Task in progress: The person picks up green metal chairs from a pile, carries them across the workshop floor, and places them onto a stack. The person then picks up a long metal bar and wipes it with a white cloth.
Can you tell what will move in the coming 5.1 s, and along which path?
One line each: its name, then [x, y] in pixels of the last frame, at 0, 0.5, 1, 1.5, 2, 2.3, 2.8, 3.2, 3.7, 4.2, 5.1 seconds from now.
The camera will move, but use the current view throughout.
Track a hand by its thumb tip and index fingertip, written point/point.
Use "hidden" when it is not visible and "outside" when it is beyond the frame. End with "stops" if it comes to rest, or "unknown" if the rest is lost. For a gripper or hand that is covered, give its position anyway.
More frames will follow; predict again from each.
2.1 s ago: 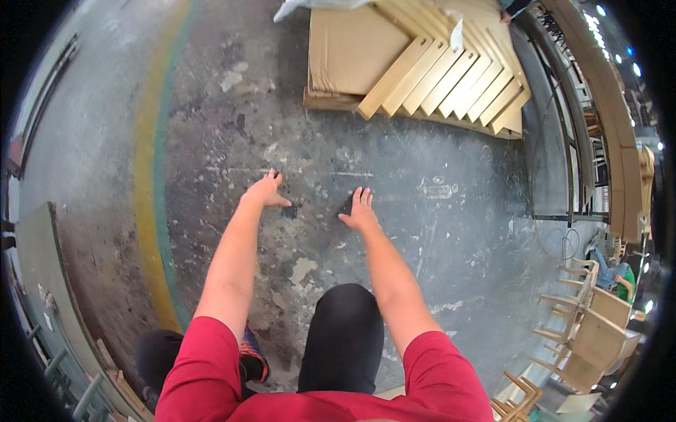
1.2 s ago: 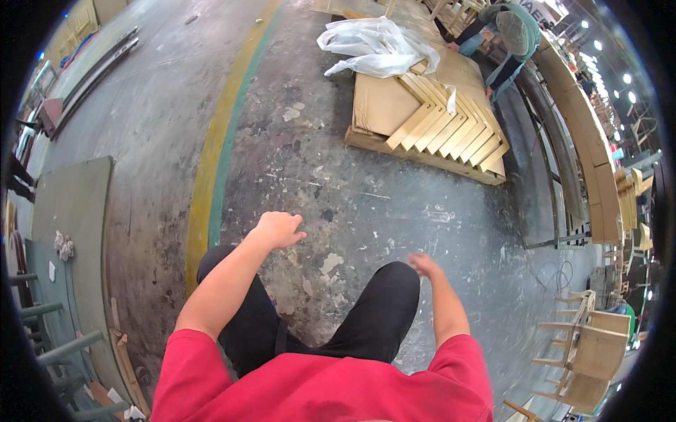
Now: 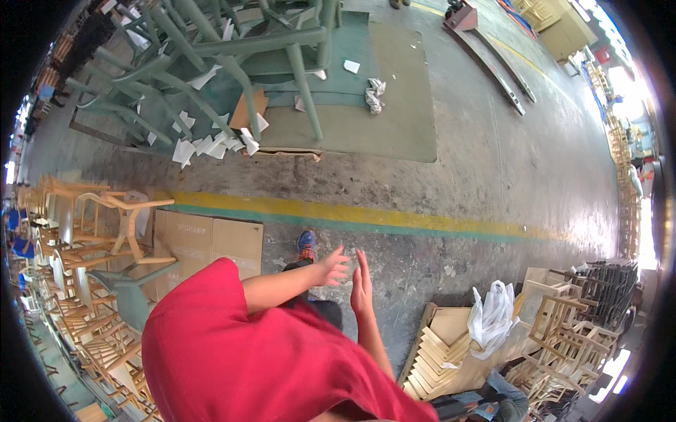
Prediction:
green chairs stacked seat to seat: [264, 58] [264, 58] [264, 58] [264, 58] [288, 47] [293, 64] [298, 83] [329, 87] [349, 247] [291, 336] [197, 294]
left hand: [344, 245]/[350, 261] [246, 184]/[255, 189] [194, 108]/[204, 112] [192, 50]/[201, 57] [212, 46]/[214, 52] [210, 61]/[213, 67] [205, 56]/[213, 59] [249, 3]/[260, 9] [397, 130]/[399, 131] [381, 347]/[383, 341] [218, 352]/[233, 348]
right hand: [361, 267]/[360, 252] [379, 250]/[378, 255] [371, 119]/[367, 125] [348, 46]/[336, 56] [350, 32]/[338, 44] [366, 49]/[347, 61] [359, 109]/[341, 112] [299, 151]/[309, 143] [261, 344]/[280, 315] [184, 351]/[205, 342] [126, 235]/[140, 242]

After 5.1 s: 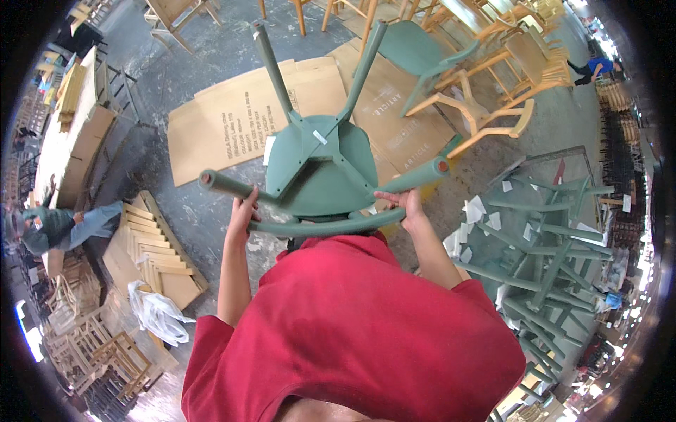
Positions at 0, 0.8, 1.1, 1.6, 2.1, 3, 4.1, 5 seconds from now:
green chairs stacked seat to seat: [320, 165] [385, 163] [390, 150] [392, 137] [386, 135] [383, 144] [379, 143] [384, 145]
left hand: [256, 188]/[253, 188] [356, 195]/[352, 201] [376, 184]/[369, 189] [397, 183]/[384, 184] [387, 182]/[374, 185] [394, 202]/[376, 199] [346, 269]/[343, 270] [397, 205]/[376, 205]
right hand: [410, 178]/[394, 181] [464, 135]/[452, 142] [459, 117]/[448, 125] [464, 116]/[454, 122] [456, 116]/[445, 121] [458, 142]/[455, 144] [425, 176]/[425, 180] [446, 141]/[452, 132]

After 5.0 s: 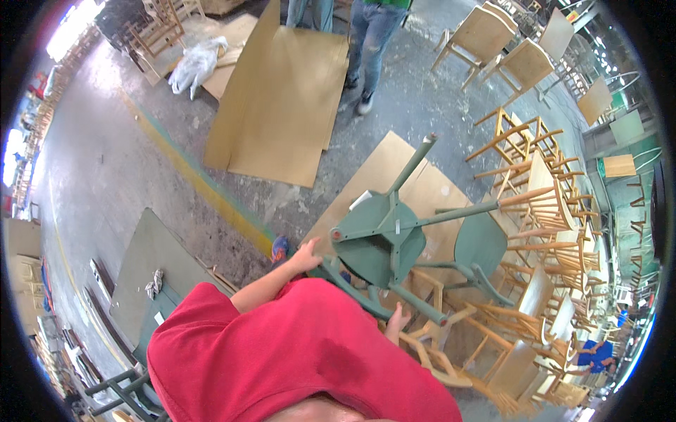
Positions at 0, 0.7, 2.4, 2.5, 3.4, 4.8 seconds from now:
left hand: [321, 258]/[317, 237] [323, 269]/[311, 245] [328, 285]/[306, 253] stops
right hand: [399, 302]/[410, 309] [398, 300]/[397, 301] [390, 306]/[387, 307] stops

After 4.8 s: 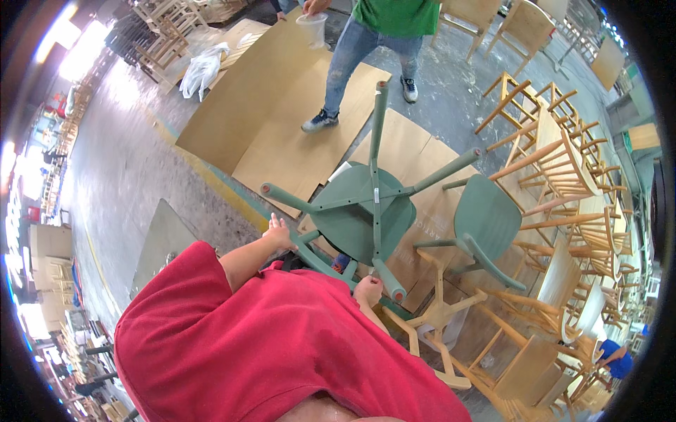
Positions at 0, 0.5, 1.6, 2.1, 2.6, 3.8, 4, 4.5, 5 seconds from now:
green chairs stacked seat to seat: [363, 212] [363, 212] [361, 214] [347, 213] [347, 209] [361, 211] [361, 211] [367, 210] [369, 215]
left hand: [297, 251]/[280, 218] [300, 251]/[282, 218] [303, 232]/[289, 218] [298, 224]/[296, 221] [298, 229]/[295, 225] [293, 231]/[291, 228] [293, 230]/[291, 227] [274, 213]/[275, 222] [272, 201]/[270, 211]

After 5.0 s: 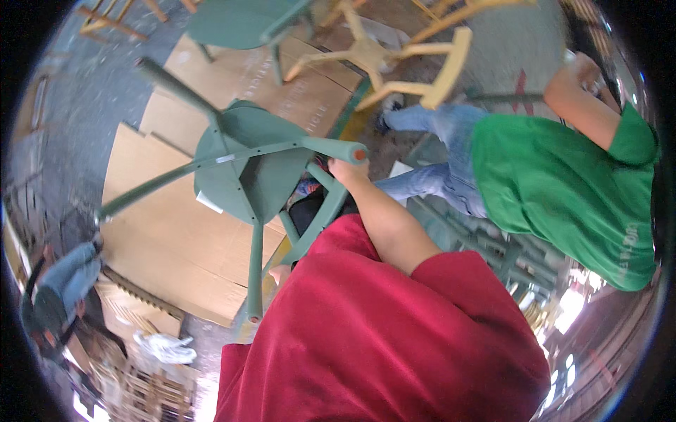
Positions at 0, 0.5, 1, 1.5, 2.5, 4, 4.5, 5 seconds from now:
green chairs stacked seat to seat: [251, 160] [263, 139] [279, 49] stops
green chairs stacked seat to seat: hidden hidden [474, 272] [474, 272] [478, 275] [378, 360] [322, 380] [307, 370]
left hand: [262, 270]/[273, 267] [279, 253]/[284, 248] [289, 254]/[291, 248] [422, 204]/[419, 197] [512, 252]/[509, 238] [449, 377]/[448, 371] [365, 405]/[361, 403] [323, 402]/[317, 399]
right hand: [334, 158]/[336, 155] [345, 141]/[349, 133] [268, 148]/[261, 139] [295, 261]/[284, 255] [448, 333]/[444, 314] [336, 397]/[345, 375] [323, 395]/[317, 380] [336, 365]/[326, 358]

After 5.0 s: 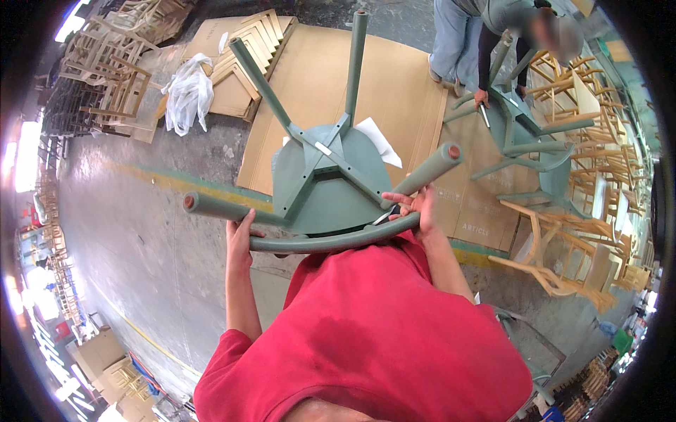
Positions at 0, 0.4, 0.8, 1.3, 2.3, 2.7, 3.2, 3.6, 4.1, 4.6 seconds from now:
green chairs stacked seat to seat: [330, 178] [331, 165] [323, 156] [324, 131] [342, 114] [347, 133] hidden hidden hidden hidden
left hand: [252, 210]/[244, 206] [275, 194]/[266, 190] [278, 171]/[273, 168] [284, 132]/[281, 128] [280, 130]/[271, 121] [324, 171]/[325, 158] [415, 220]/[415, 214] [467, 313]/[466, 310] [491, 335]/[489, 332] [513, 382]/[510, 379]
right hand: [427, 179]/[404, 180] [408, 165]/[390, 165] [397, 170]/[384, 165] [386, 161]/[377, 155] [370, 167]/[368, 163] [369, 278]/[365, 277] [353, 299]/[350, 295] [384, 313]/[381, 308] [444, 367]/[442, 364] [464, 392]/[460, 387]

